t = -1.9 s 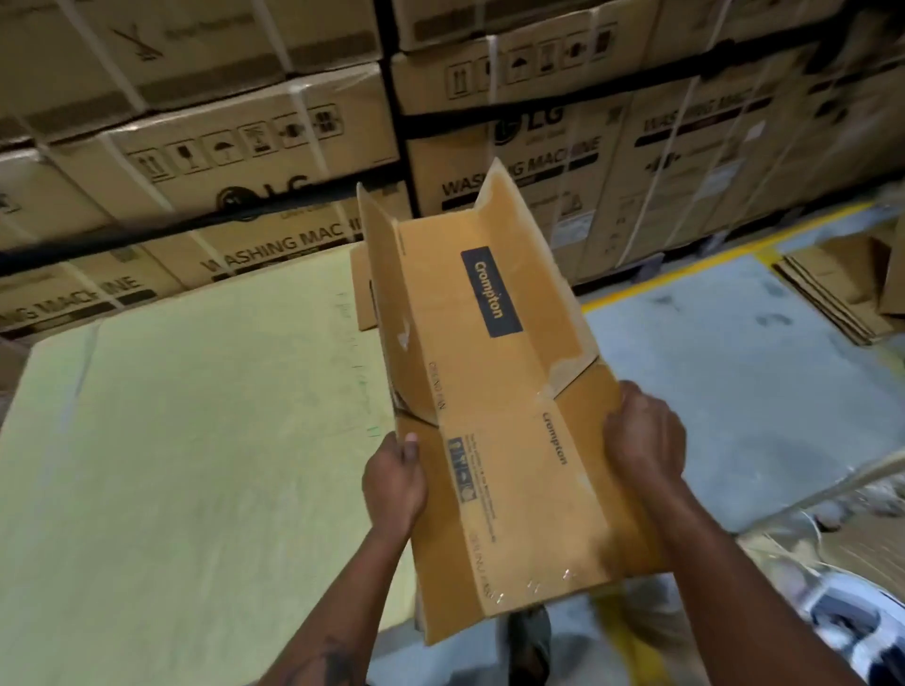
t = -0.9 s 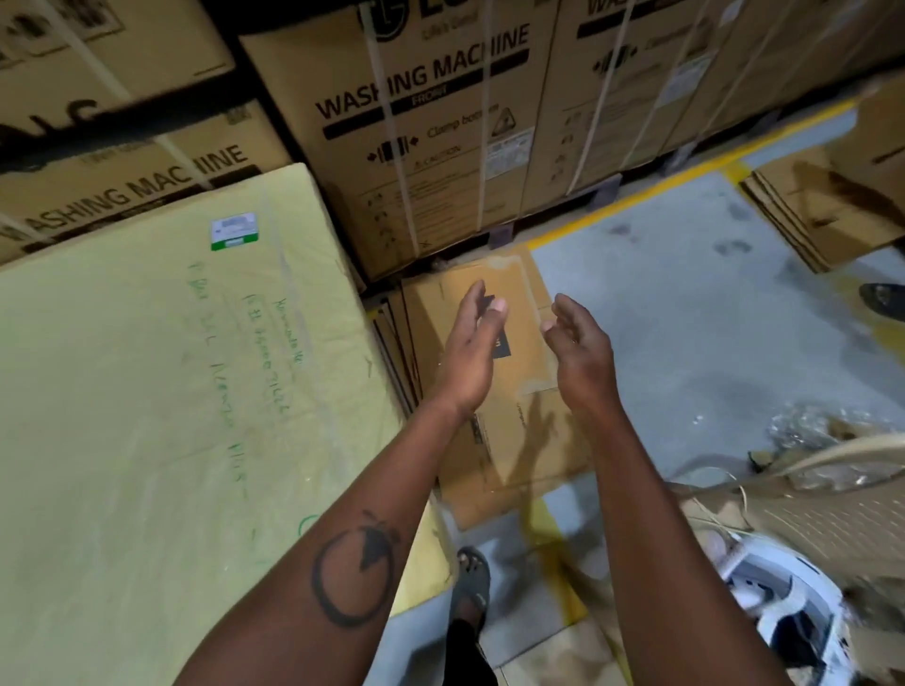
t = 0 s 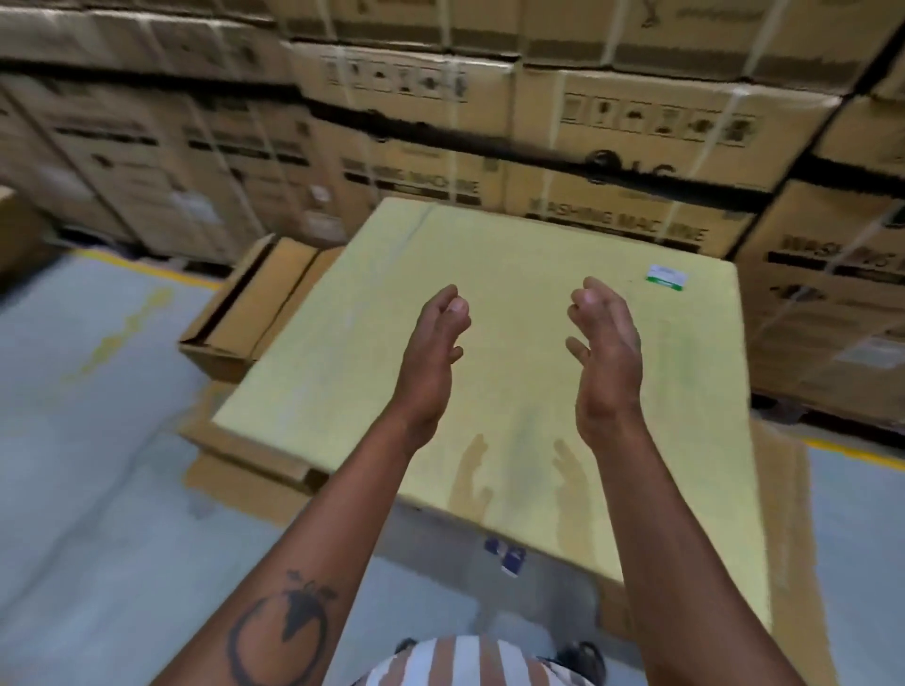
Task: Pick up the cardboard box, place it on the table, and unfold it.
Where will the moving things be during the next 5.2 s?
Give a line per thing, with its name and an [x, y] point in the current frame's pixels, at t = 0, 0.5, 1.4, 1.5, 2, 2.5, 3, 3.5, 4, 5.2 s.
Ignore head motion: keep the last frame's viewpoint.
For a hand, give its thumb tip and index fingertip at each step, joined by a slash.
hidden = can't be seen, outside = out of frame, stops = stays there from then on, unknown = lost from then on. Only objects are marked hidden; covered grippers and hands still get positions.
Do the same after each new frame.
taped Crompton cardboard box: [233, 436] [233, 436] [233, 436] [233, 436] [233, 436] [233, 436] [233, 420] [218, 433] [142, 414] outside
left hand: [471, 303]/[463, 286] [149, 328]/[172, 313] [110, 363]/[131, 375] [142, 376]/[159, 389] [226, 423]/[225, 428] [257, 441]/[244, 460] [240, 458]/[225, 464] [223, 458]/[216, 478] [146, 448]/[144, 456] outside
right hand: [583, 293]/[580, 279] [226, 297]/[253, 282] [166, 323]/[172, 330] [188, 342]/[190, 347] [252, 396]/[259, 400] [272, 415]/[290, 395] [263, 407]/[290, 393] [245, 425]/[262, 420] [177, 403]/[197, 399] outside/[63, 183]

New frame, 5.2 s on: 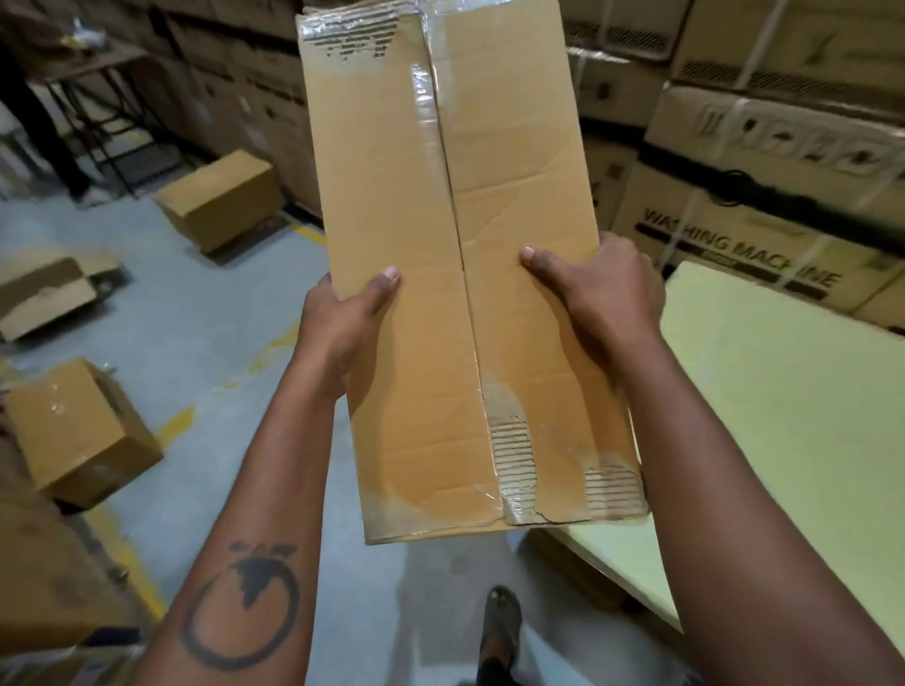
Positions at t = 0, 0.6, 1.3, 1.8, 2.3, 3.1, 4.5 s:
taped Crompton cardboard box: [464, 262] outside outside outside outside outside outside
left hand: [394, 267]/[381, 270] [888, 265]/[771, 269] outside outside/[869, 379] outside/[873, 371] outside outside
right hand: [525, 238]/[572, 254] outside outside outside outside outside outside

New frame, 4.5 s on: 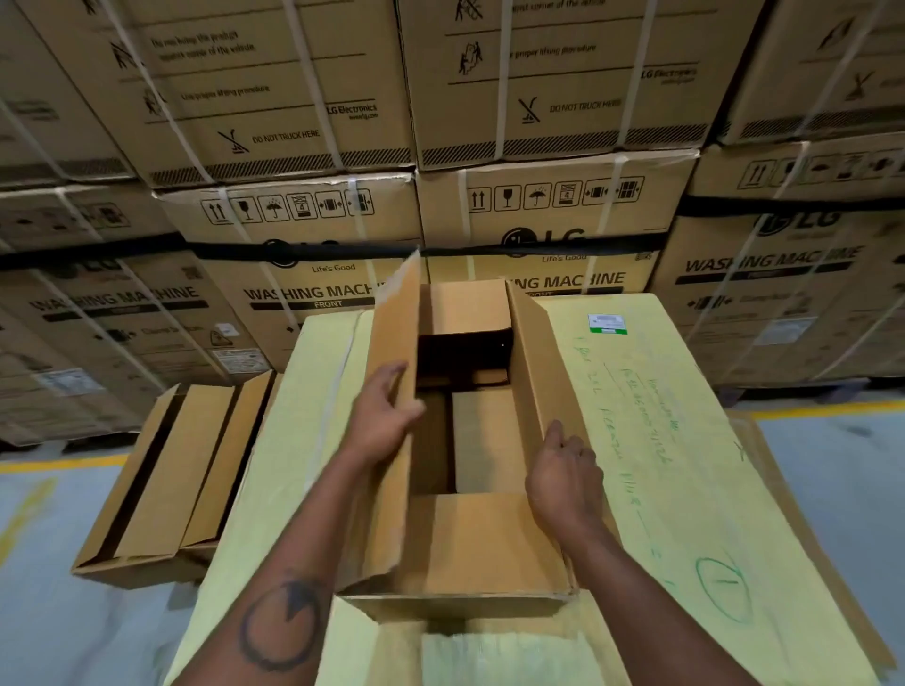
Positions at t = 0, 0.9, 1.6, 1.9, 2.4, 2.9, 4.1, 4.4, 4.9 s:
taped Crompton cardboard box: [464, 431] [445, 438] [421, 453] [454, 461] [483, 473] [440, 434] [419, 414] [434, 423] [445, 441]
left hand: [421, 402]/[405, 365] [349, 501]/[347, 426] [355, 489]/[370, 458] [353, 492]/[369, 468] [402, 560]/[399, 523] [430, 525]/[393, 547] [477, 473]/[467, 438] [468, 507]/[447, 493] [468, 575]/[453, 517]
right hand: [552, 465]/[563, 423] [534, 474]/[545, 418] [414, 565]/[424, 559] outside/[406, 651] [486, 605]/[455, 570] [476, 543]/[461, 491] [562, 454]/[554, 431] [581, 475]/[541, 503] [519, 562]/[514, 525]

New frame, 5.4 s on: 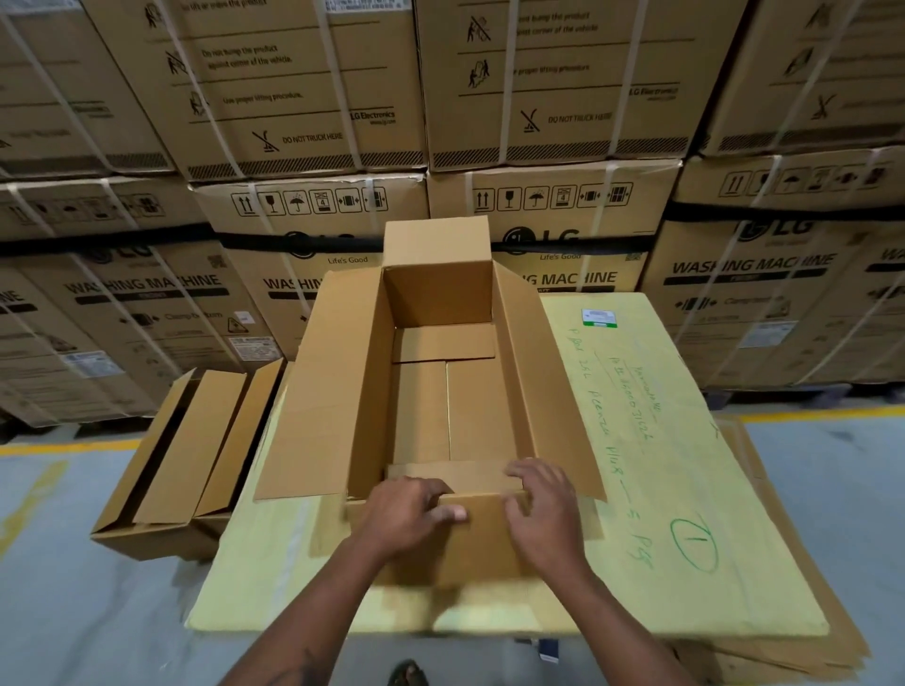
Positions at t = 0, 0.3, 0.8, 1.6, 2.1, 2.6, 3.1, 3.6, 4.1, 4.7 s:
taped Crompton cardboard box: [447, 396] [443, 395] [446, 398] [465, 402] [474, 406] [482, 397] [448, 394] [469, 388] [478, 382] [466, 412]
left hand: [466, 499]/[447, 497] [446, 473]/[440, 463] [524, 470]/[524, 471] [378, 438]/[387, 440] [472, 435]/[477, 400] [525, 484]/[485, 409] [526, 436]/[512, 409] [517, 410]/[511, 414] [547, 416]/[521, 416] [531, 435]/[511, 392]
right hand: [506, 497]/[505, 471] [519, 463]/[566, 463] [524, 484]/[528, 495] [501, 445]/[520, 424] [552, 446]/[524, 464] [596, 437]/[613, 432] [535, 402]/[528, 395] [599, 448]/[611, 471] [574, 494]/[553, 515] [542, 450]/[532, 446]

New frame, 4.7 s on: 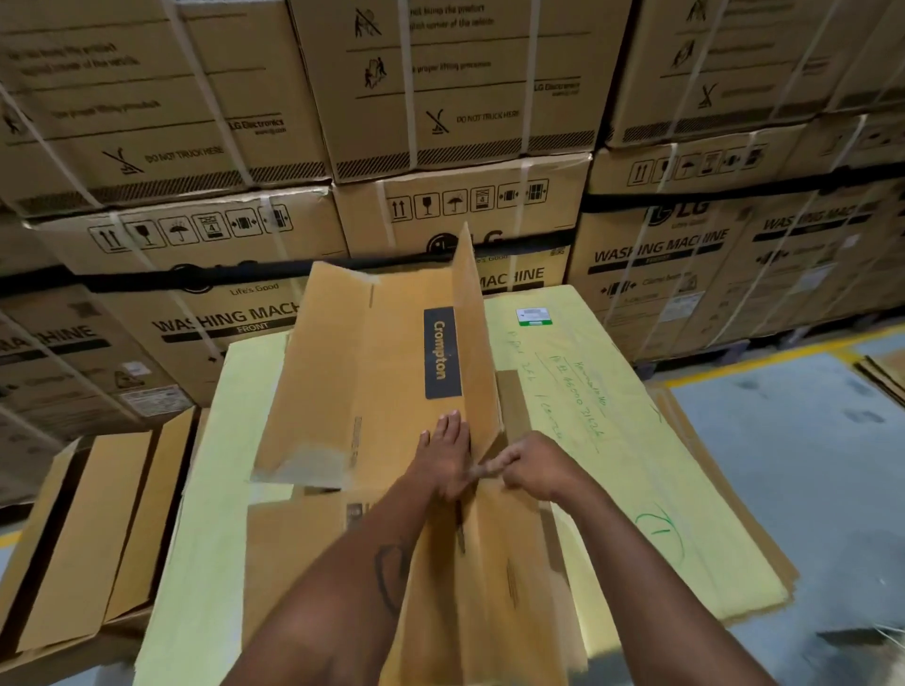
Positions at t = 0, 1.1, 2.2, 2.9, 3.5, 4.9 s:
taped Crompton cardboard box: [417, 453] [406, 482] [416, 496] [688, 437] [786, 427] [776, 506]
left hand: [490, 463]/[461, 416] [417, 497]/[414, 459] [337, 502]/[311, 472] [599, 449]/[588, 424] [761, 429]/[720, 401] [373, 509]/[336, 482]
right hand: [505, 484]/[494, 480] [408, 491]/[411, 454] [508, 482]/[526, 476] [782, 424]/[774, 414] [863, 411]/[859, 393] [452, 452]/[441, 412]

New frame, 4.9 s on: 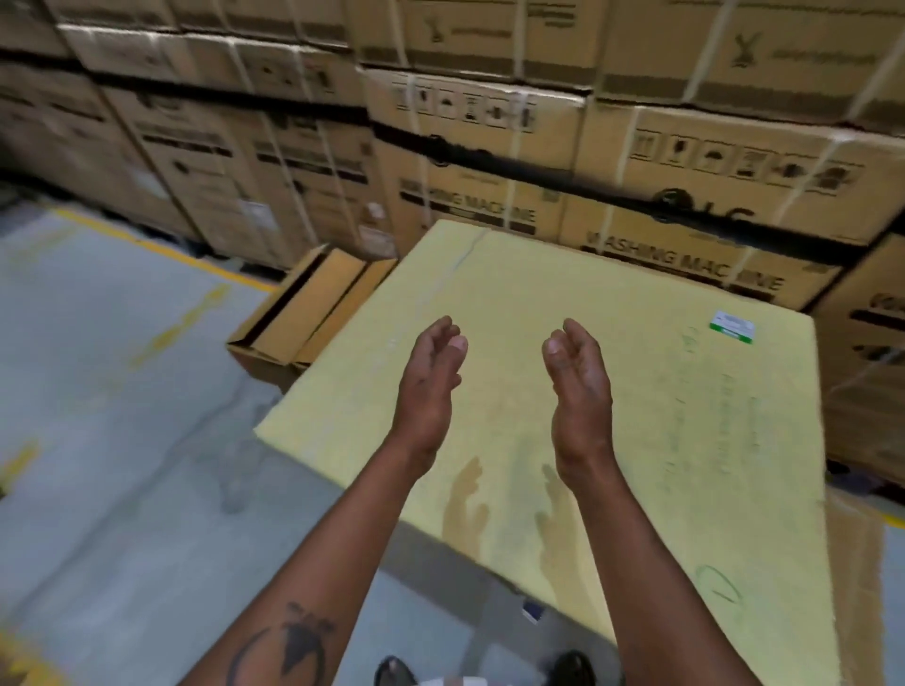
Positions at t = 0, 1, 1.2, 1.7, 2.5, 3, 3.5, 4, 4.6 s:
plain-topped brown cardboard box: [346, 308] [346, 308] [346, 308] [346, 308] [369, 317] [344, 285] [267, 185] [342, 188] [440, 298]
left hand: [464, 338]/[453, 317] [170, 282]/[190, 280] [183, 257]/[199, 259] [288, 285]/[292, 291] [342, 346]/[322, 332] [321, 304]/[303, 296] [232, 202]/[214, 197] [301, 207]/[287, 197] [401, 330]/[368, 295]
right hand: [546, 339]/[561, 317] [249, 263]/[281, 259] [256, 253]/[286, 253] [313, 280]/[341, 294] [361, 353]/[373, 364] [338, 308]/[356, 329] [261, 211]/[292, 242] [343, 200]/[377, 244] [462, 332]/[498, 376]

